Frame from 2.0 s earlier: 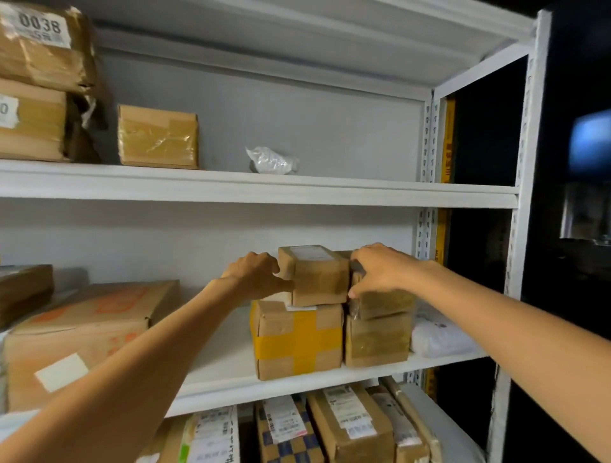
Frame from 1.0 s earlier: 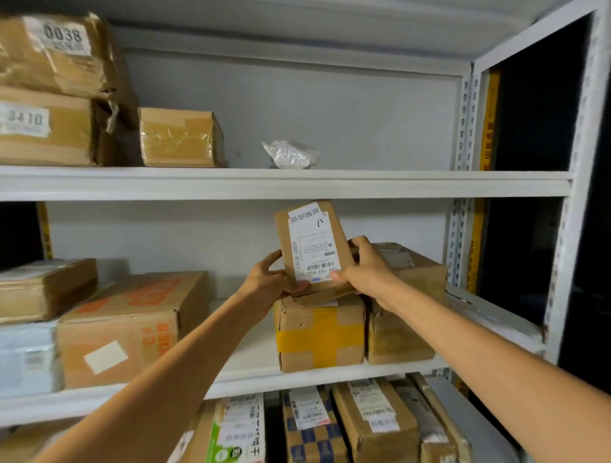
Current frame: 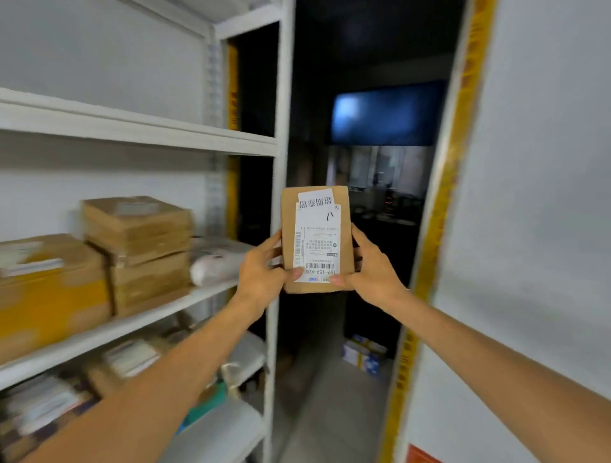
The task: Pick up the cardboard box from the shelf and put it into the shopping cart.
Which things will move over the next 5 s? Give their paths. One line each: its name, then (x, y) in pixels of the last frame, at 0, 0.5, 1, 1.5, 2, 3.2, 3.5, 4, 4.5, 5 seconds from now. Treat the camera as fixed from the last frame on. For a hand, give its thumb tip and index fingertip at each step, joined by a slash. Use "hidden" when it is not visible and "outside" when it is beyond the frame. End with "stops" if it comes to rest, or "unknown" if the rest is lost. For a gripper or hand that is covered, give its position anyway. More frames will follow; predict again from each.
small flat cardboard box with white label: (317, 240) outside hidden hidden hidden outside outside outside outside outside
left hand: (304, 273)/(285, 228) outside outside unknown
right hand: (327, 282)/(342, 223) outside unknown

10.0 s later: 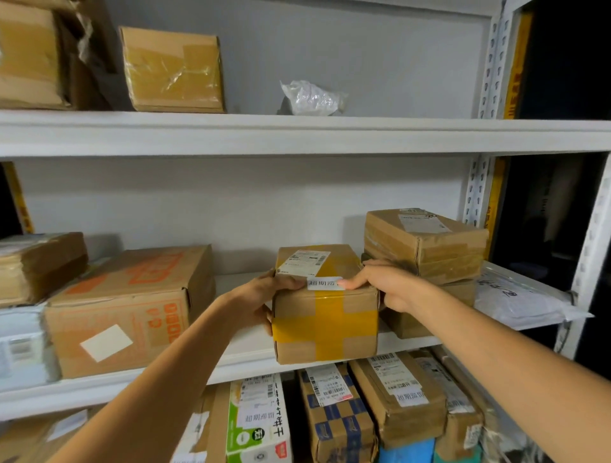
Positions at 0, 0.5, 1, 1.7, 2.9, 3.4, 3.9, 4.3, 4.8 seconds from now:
left hand: (309, 284)/(298, 279) (301, 288)/(284, 265) (303, 312)/(280, 268) (301, 340)/(288, 271) unknown
right hand: (333, 288)/(346, 278) (337, 290)/(349, 264) (347, 311)/(358, 261) (358, 348)/(370, 272) unknown

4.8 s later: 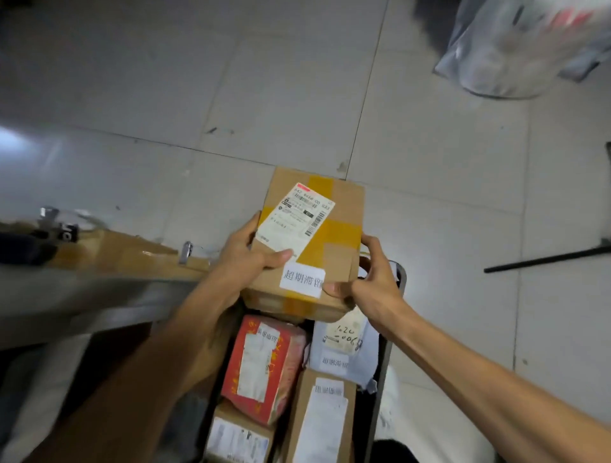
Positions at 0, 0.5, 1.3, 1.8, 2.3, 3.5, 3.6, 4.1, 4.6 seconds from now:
cardboard box with yellow tape cross: (305, 243) (292, 267) (294, 284) (294, 292) (294, 292) hidden hidden hidden hidden
left hand: (291, 259)/(285, 221) (273, 285)/(269, 259) (283, 315)/(270, 283) (298, 409)/(290, 325) unknown
right hand: (327, 290)/(348, 235) (306, 313)/(326, 264) (305, 326)/(324, 288) (338, 443)/(357, 341) unknown

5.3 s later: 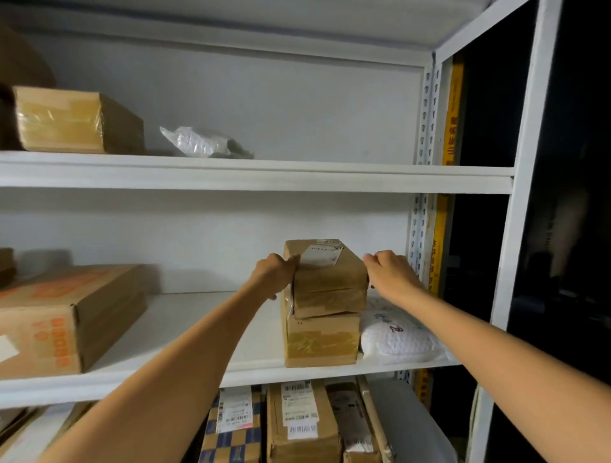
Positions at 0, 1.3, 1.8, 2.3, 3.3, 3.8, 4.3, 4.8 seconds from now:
taped cardboard box marked 0180: (326, 276) (216, 325) (204, 328) (169, 301) (78, 262) (56, 266) stops
left hand: (297, 257)/(288, 275) (147, 391)/(154, 329) (168, 380)/(123, 314) (57, 275)/(128, 286) (16, 279)/(16, 261) outside/(0, 266) outside (253, 329)/(251, 289)
right hand: (366, 252)/(372, 272) (235, 381)/(264, 317) (248, 310)/(239, 306) (187, 304)/(204, 285) (70, 291)/(91, 257) (47, 296)/(66, 279) (71, 314)/(114, 272) (302, 337)/(304, 304)

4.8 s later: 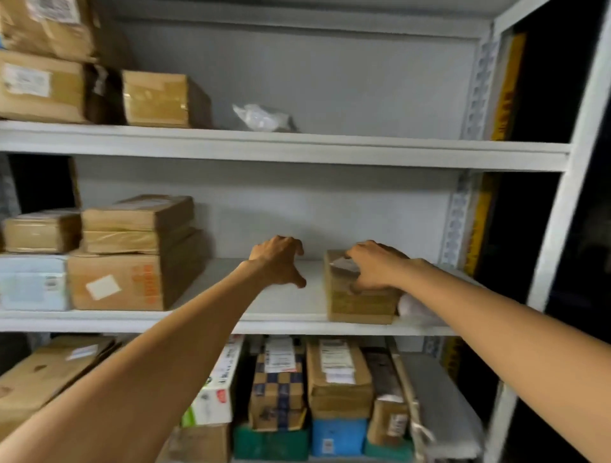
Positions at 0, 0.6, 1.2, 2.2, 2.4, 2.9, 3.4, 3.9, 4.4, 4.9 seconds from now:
brown-taped cardboard box with slanted label: (360, 291) (360, 291) (358, 283) (371, 294) (393, 295) outside hidden hidden hidden hidden
left hand: (305, 282)/(303, 249) (344, 255)/(320, 259) (347, 291)/(333, 272) (329, 305)/(332, 271) (342, 307)/(347, 265) outside unknown
right hand: (348, 291)/(349, 265) (379, 277)/(392, 272) (372, 289)/(387, 271) (360, 313)/(388, 273) (379, 319)/(398, 287) outside unknown

